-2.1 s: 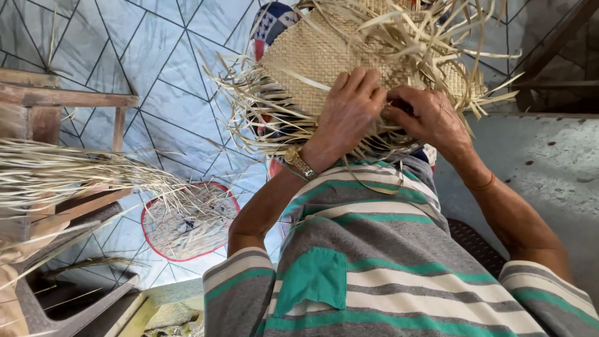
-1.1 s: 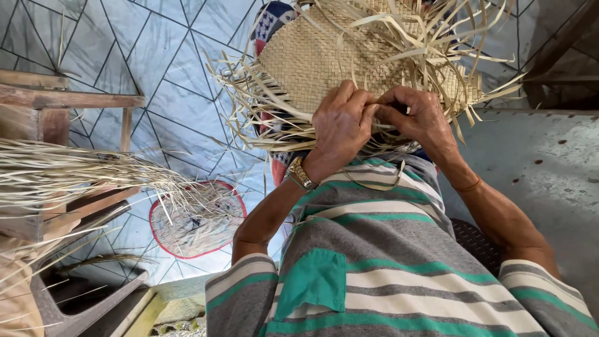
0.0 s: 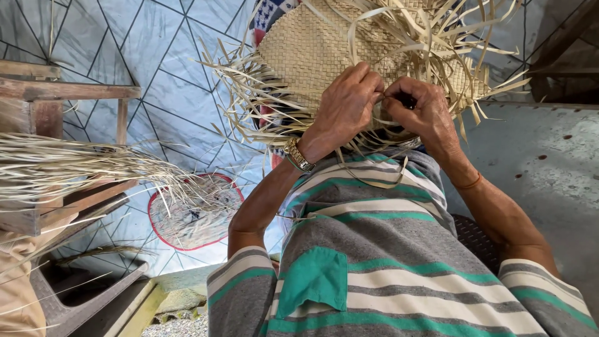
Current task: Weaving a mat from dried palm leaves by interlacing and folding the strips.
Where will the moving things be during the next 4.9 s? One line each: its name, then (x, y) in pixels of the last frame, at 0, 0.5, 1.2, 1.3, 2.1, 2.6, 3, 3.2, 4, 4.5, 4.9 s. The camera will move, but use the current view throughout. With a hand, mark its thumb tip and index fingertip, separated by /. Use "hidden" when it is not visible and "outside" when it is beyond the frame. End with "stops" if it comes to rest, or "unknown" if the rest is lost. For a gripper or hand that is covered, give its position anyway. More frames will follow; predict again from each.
left hand: (374, 94)/(377, 93) (378, 89)/(382, 93) (372, 107)/(368, 114) (371, 108)/(368, 114) (361, 102)/(362, 108) (375, 106)/(379, 102) (378, 106)/(379, 102) (379, 102)/(377, 102) (381, 109)/(380, 102) (372, 100)/(365, 91) (372, 107)/(373, 97)
right hand: (385, 103)/(384, 103) (391, 97)/(386, 96) (381, 105)/(379, 103) (380, 106)/(379, 103) (381, 105)/(382, 101) (380, 114)/(381, 112) (392, 115)/(395, 113) (390, 121)/(398, 124) (393, 98)/(389, 105) (373, 81)/(370, 78) (381, 101)/(382, 102)

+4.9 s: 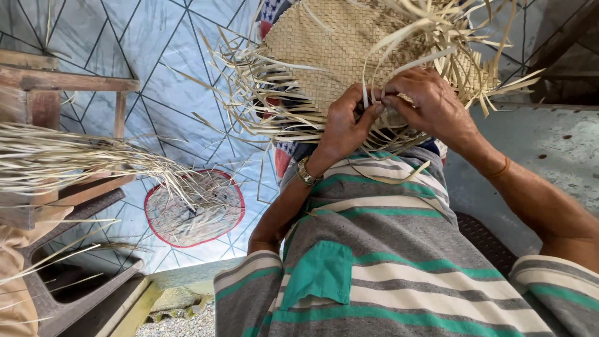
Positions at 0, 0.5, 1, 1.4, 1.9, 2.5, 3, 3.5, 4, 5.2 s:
left hand: (380, 105)/(380, 95) (371, 111)/(368, 116) (368, 117)/(373, 116) (373, 114)/(374, 116) (381, 118)/(379, 120) (378, 112)/(377, 116) (377, 110)/(379, 117) (389, 109)/(386, 109) (388, 109)/(392, 107) (385, 99)/(387, 97)
right hand: (388, 99)/(389, 100) (393, 104)/(394, 99) (380, 123)/(380, 119) (378, 129)/(374, 128) (390, 101)/(393, 104) (390, 115)/(390, 107) (382, 121)/(387, 119) (406, 101)/(411, 111) (405, 91)/(400, 93) (400, 125)/(396, 125)

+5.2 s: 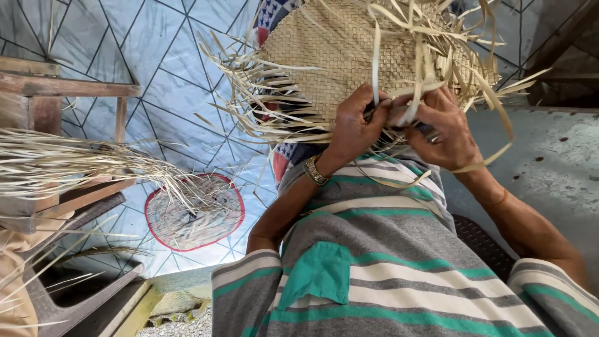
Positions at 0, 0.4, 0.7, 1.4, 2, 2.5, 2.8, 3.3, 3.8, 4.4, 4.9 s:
partly woven palm leaf mat: (366, 54) (366, 53) (369, 53) (370, 55) (380, 59) (375, 55) (373, 56) (376, 59) stops
left hand: (387, 101)/(388, 99) (389, 105)/(385, 104) (392, 101)/(388, 110) (398, 88)/(393, 98) (332, 81)/(338, 76) (209, 89)/(156, 91) (394, 113)/(384, 111) (381, 131)/(385, 117) (387, 122)/(386, 118) (394, 128)/(387, 128) (389, 118)/(392, 116)
right hand: (401, 126)/(398, 126) (562, 171)/(531, 153) (398, 117)/(403, 102) (385, 118)/(387, 121) (393, 108)/(397, 114) (393, 108)/(397, 111) (392, 112)/(392, 114) (378, 123)/(398, 87) (414, 204)/(402, 184) (396, 133)/(394, 126) (397, 133)/(396, 130)

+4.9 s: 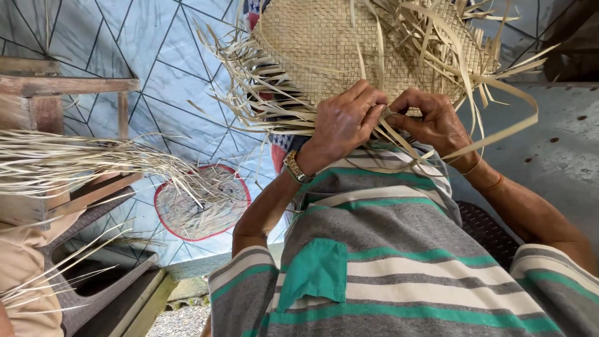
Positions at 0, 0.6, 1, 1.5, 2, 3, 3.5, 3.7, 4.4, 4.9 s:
left hand: (381, 105)/(384, 103) (388, 101)/(388, 99) (389, 111)/(386, 117) (378, 112)/(370, 113) (385, 110)/(380, 116) (381, 99)/(382, 106) (384, 105)/(382, 110) (386, 110)/(383, 112) (379, 106)/(379, 102) (368, 110)/(369, 114)
right hand: (391, 120)/(390, 118) (397, 110)/(394, 113) (397, 106)/(391, 109) (394, 114)/(393, 111) (394, 113)/(395, 106) (392, 112)/(392, 108) (389, 96)/(388, 96) (389, 95)/(388, 96) (382, 89)/(388, 92) (385, 116)/(386, 105)

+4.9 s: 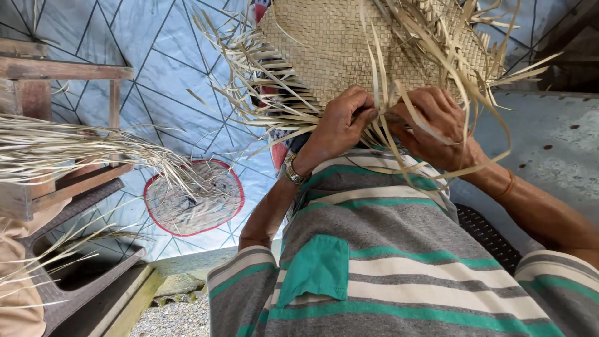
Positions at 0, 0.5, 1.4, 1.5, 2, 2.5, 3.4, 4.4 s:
left hand: (377, 111)/(377, 115) (374, 116)/(382, 120) (377, 107)/(388, 106) (379, 105)/(391, 101) (392, 100)/(389, 96) (376, 90)/(373, 90) (386, 93)/(389, 101) (396, 90)/(395, 87)
right hand: (392, 118)/(393, 107) (382, 130)/(381, 129) (398, 108)/(400, 105) (400, 116)/(399, 115) (402, 124)/(399, 127) (582, 78)/(573, 82) (402, 101)/(396, 91) (388, 106)/(392, 110)

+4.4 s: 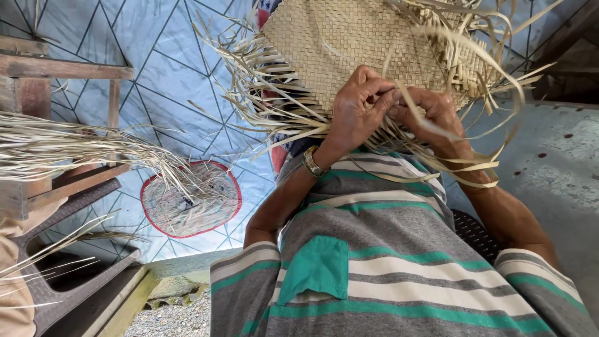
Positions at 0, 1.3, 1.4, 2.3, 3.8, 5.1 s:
partly woven palm leaf mat: (368, 50) (372, 51) (371, 52) (375, 50) (369, 51) (375, 28)
left hand: (399, 93)/(398, 89) (326, 96)/(316, 66) (402, 100)/(389, 88) (391, 101)/(392, 102) (390, 108)/(389, 111) (386, 66)/(382, 70)
right hand: (390, 108)/(394, 113) (390, 111)/(396, 113) (393, 111)/(397, 113) (399, 111)/(398, 108) (401, 122)/(397, 110) (419, 111)/(427, 78)

